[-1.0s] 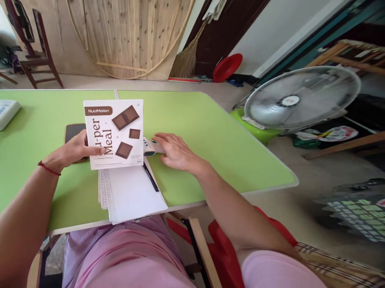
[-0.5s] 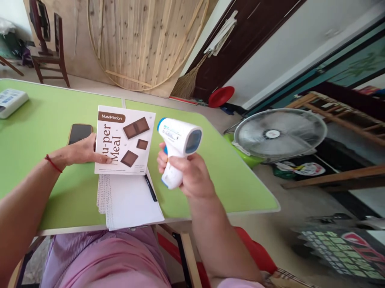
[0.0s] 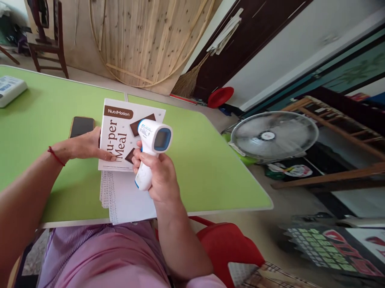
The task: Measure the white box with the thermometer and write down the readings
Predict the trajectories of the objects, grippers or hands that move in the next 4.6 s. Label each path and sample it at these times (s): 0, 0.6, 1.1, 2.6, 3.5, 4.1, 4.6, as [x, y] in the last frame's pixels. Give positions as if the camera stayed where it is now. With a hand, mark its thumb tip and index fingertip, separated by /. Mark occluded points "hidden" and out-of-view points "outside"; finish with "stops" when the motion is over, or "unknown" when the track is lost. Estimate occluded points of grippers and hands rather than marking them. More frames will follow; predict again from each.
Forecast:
white Super Meal box: [128, 136] [129, 136] [130, 137] hidden [130, 116] stops
white and blue infrared thermometer: [150, 149] [148, 150] [148, 150] [154, 152] [162, 156] stops
black pen: [153, 178] [153, 178] [153, 178] [153, 178] [156, 153] [142, 157] [140, 157]
right hand: [139, 153]/[138, 146] [135, 154]/[135, 151] [132, 154]/[134, 151] [160, 159]/[153, 148] [129, 154]/[126, 153] [122, 156]/[124, 158] [121, 156]/[122, 158]

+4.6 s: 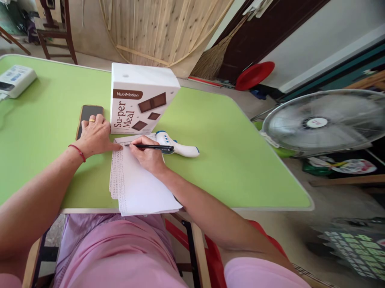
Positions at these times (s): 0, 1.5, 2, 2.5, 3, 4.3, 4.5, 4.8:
white Super Meal box: [141, 102] [141, 102] [141, 102] [141, 102] [141, 102] [137, 101] [139, 99] [135, 89]
black pen: [150, 147] [151, 146] [152, 146] [152, 146] [153, 146] [152, 166] [151, 165] [154, 162]
left hand: [121, 148]/[108, 134] [120, 148]/[107, 133] [119, 148]/[107, 133] [119, 148]/[107, 133] [119, 148]/[107, 133] [120, 124]/[113, 102] [121, 122]/[115, 99] [125, 120]/[114, 103]
right hand: [130, 146]/[131, 148] [130, 145]/[132, 147] [132, 145]/[134, 148] [133, 145]/[135, 147] [133, 145]/[135, 147] [151, 153]/[145, 154] [148, 157]/[146, 158] [152, 152]/[149, 158]

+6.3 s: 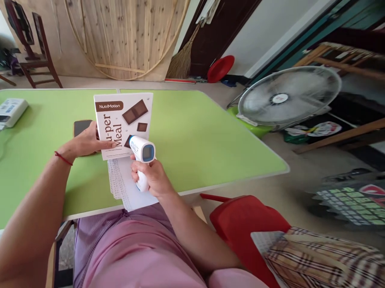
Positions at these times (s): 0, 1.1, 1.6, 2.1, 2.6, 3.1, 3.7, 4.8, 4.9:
white Super Meal box: [123, 126] [125, 124] [124, 124] [122, 122] [123, 124] [125, 119] [127, 114] stops
white and blue infrared thermometer: [142, 158] [141, 158] [141, 157] [154, 157] [155, 143] [164, 146] stops
black pen: [149, 163] [149, 163] [149, 163] [149, 163] [149, 163] [147, 156] [145, 156] [144, 149] [144, 149]
right hand: [130, 163]/[131, 159] [128, 162]/[131, 164] [128, 163]/[129, 162] [143, 164]/[144, 165] [163, 150]/[152, 140] [147, 159]/[141, 152] [147, 162]/[134, 154] [128, 153]/[129, 153] [128, 153]/[129, 153]

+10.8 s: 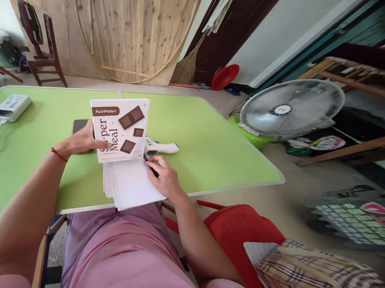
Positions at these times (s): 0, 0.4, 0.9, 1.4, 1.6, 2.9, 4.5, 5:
white and blue infrared thermometer: [159, 147] [154, 148] [150, 161] [136, 166] stops
left hand: [114, 149]/[116, 130] [114, 151]/[117, 137] [114, 150]/[117, 137] [115, 149]/[117, 136] [114, 150]/[118, 138] [114, 150]/[117, 139] [115, 150]/[116, 138] [114, 143]/[111, 131]
right hand: [149, 169]/[142, 165] [165, 157]/[157, 143] [138, 173]/[142, 169] [127, 173]/[127, 167] [126, 175]/[126, 169] [125, 174]/[128, 173] [124, 176]/[128, 174] [125, 174]/[129, 177]

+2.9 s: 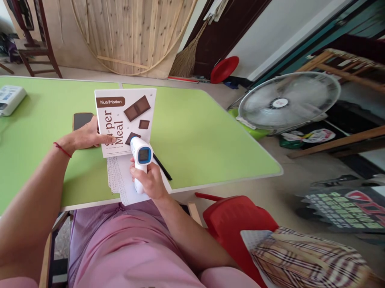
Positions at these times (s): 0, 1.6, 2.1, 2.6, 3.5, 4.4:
white Super Meal box: [125, 122] [125, 121] [126, 117] [122, 106] [125, 112] [125, 111]
white and blue infrared thermometer: [141, 160] [140, 160] [140, 161] [140, 161] [139, 160] [156, 138]
left hand: [118, 144]/[120, 132] [119, 144]/[119, 132] [118, 137]/[113, 125] [115, 127]/[111, 118] [115, 130]/[108, 110] [113, 131]/[107, 111]
right hand: [130, 169]/[132, 167] [129, 171]/[132, 169] [129, 169]/[134, 171] [130, 172]/[133, 171] [129, 172]/[133, 173] [164, 145]/[156, 134]

